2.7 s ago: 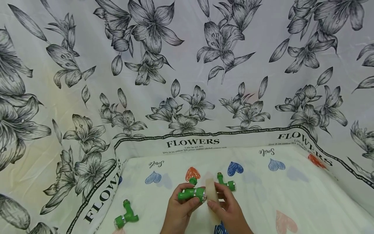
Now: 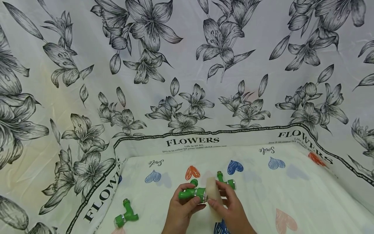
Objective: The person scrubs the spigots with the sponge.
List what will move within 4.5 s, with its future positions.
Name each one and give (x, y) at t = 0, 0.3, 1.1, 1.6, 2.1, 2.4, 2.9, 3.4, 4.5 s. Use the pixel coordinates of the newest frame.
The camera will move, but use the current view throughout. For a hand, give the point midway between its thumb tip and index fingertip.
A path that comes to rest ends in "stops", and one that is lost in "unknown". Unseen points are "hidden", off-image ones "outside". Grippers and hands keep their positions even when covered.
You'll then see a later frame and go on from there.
beige sponge: (214, 198) (210, 202) (220, 201) (230, 192) (241, 192) (248, 194) (251, 194) (249, 194) (226, 195)
green spigot: (193, 193) (191, 192) (147, 186) (145, 191) stops
green spigot: (226, 181) (226, 181) (226, 181) (226, 181) (226, 181) (226, 181) (230, 184) (229, 182) (219, 178)
left hand: (194, 192) (192, 189) (143, 188) (146, 190) (180, 178) (205, 176) (229, 178) (233, 187) (215, 177)
right hand: (208, 190) (203, 194) (213, 194) (224, 187) (235, 186) (243, 185) (246, 185) (244, 187) (220, 190)

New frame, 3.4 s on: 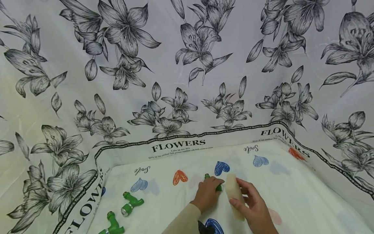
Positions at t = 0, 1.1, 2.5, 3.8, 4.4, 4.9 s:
beige sponge: (234, 194) (212, 198) (207, 204) (213, 200) (207, 205) (211, 200)
green spigot: (214, 184) (199, 183) (192, 190) (195, 200) (192, 197) (192, 203)
left hand: (220, 188) (200, 180) (192, 185) (195, 190) (191, 187) (193, 191)
right hand: (229, 187) (206, 193) (200, 197) (205, 192) (200, 198) (205, 193)

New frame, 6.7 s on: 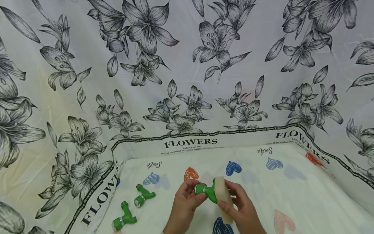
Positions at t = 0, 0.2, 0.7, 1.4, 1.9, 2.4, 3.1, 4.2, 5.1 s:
left hand: (199, 189) (199, 189) (200, 189) (199, 188) (196, 187) (197, 188) (198, 188) (201, 190) (208, 197)

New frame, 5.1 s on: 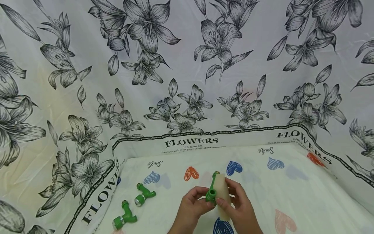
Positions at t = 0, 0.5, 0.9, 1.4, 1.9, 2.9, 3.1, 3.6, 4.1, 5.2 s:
beige sponge: (223, 195) (220, 196) (223, 192) (227, 191) (217, 197) (223, 190) (223, 190) (223, 192) (214, 200) (219, 202)
green spigot: (212, 191) (209, 190) (212, 193) (213, 193) (208, 185) (211, 192) (210, 191) (210, 189) (203, 183) (207, 185)
left hand: (208, 197) (210, 198) (210, 199) (211, 199) (208, 194) (209, 197) (209, 197) (209, 196) (203, 190) (205, 191)
right hand: (217, 188) (214, 189) (217, 186) (220, 183) (211, 191) (217, 185) (219, 184) (216, 186) (208, 195) (212, 191)

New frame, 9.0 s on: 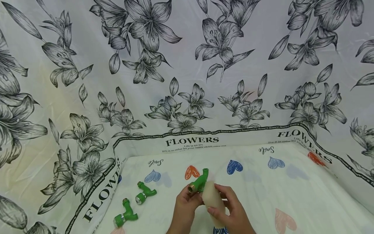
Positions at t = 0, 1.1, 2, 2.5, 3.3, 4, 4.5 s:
right hand: (207, 196) (212, 190) (208, 195) (211, 191) (207, 195) (211, 189) (213, 188)

